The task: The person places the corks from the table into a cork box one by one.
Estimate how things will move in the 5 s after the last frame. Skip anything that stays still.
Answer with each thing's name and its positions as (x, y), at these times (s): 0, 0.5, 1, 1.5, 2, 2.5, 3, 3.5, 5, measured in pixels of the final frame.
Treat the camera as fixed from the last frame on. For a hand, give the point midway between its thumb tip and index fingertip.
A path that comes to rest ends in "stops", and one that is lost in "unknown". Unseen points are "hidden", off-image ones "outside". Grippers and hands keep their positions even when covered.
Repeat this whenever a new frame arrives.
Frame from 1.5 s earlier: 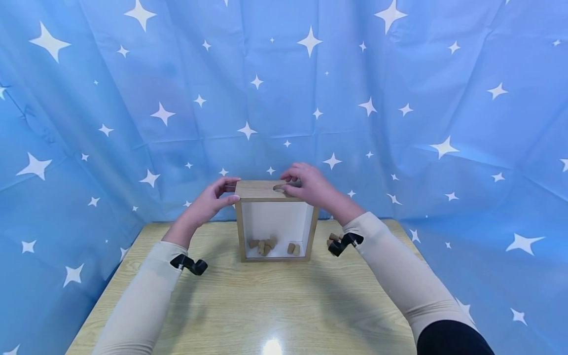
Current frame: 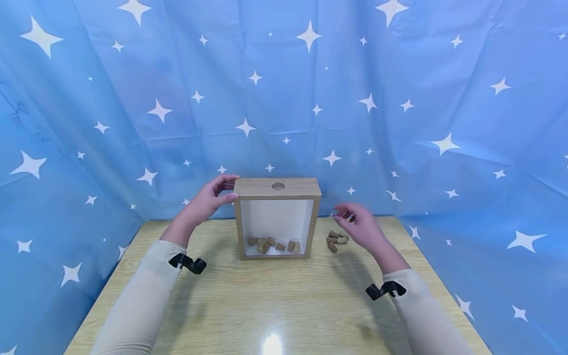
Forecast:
brown cork: (333, 248) (333, 248) (333, 248) (332, 248) (333, 249) (334, 244) (336, 223) (338, 211) (298, 179)
right hand: (340, 214) (342, 237) (338, 247) (335, 248) (336, 249) (340, 243) (340, 228) (344, 211) (307, 179)

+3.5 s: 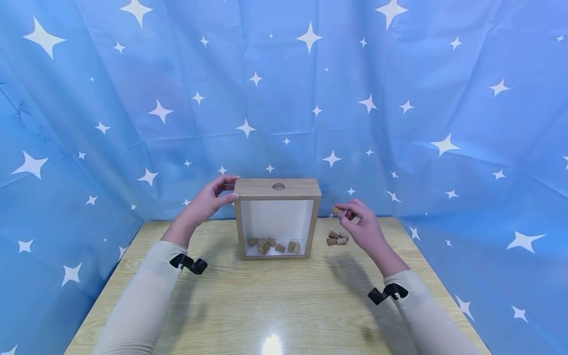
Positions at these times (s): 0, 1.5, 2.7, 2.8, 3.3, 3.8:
brown cork: (338, 211) (298, 179) (279, 184) (278, 185) hidden hidden
right hand: (344, 211) (308, 179) (289, 182) (289, 181) (297, 178) (326, 179)

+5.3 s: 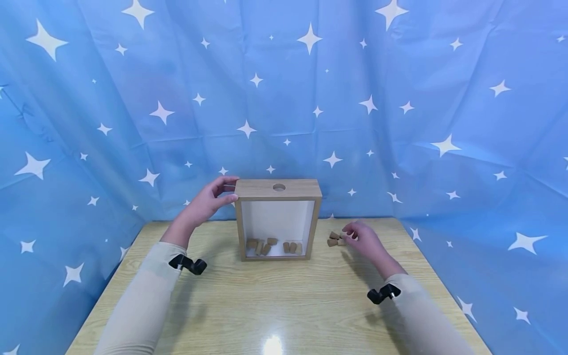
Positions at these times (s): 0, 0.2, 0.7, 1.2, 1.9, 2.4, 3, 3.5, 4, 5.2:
tan cork: (342, 243) (342, 243) (341, 243) (341, 242) (343, 245) (341, 232) (338, 214) (336, 197) (325, 186) (290, 181)
right hand: (351, 234) (349, 238) (349, 242) (348, 244) (350, 246) (348, 233) (345, 215) (344, 199) (333, 187) (301, 181)

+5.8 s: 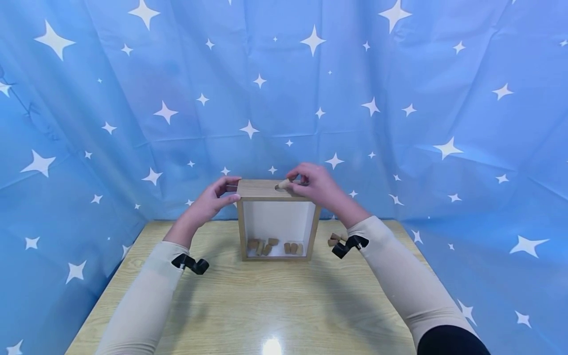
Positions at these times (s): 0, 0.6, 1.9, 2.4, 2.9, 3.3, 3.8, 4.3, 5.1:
right hand: (294, 183) (298, 182) (351, 218) (353, 228) (351, 234) (350, 236) (349, 237) (350, 239) (353, 228)

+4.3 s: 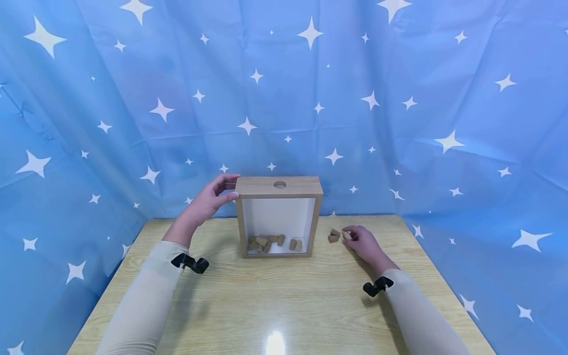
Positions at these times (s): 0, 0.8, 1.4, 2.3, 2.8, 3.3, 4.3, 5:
pale cork: (347, 236) (349, 225) (340, 213) (338, 183) (321, 174) (302, 172) (281, 182) (283, 240)
right hand: (351, 235) (353, 224) (347, 213) (348, 183) (332, 174) (312, 172) (291, 180) (293, 180)

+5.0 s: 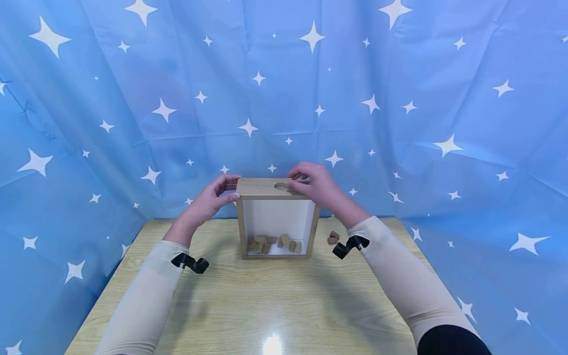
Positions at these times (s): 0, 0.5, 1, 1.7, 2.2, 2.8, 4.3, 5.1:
brown cork: (333, 241) (333, 241) (333, 241) (333, 241) (333, 241) (333, 240) (333, 231) (336, 220)
right hand: (294, 182) (326, 183) (345, 204) (342, 232) (339, 240) (338, 242) (338, 232) (341, 222)

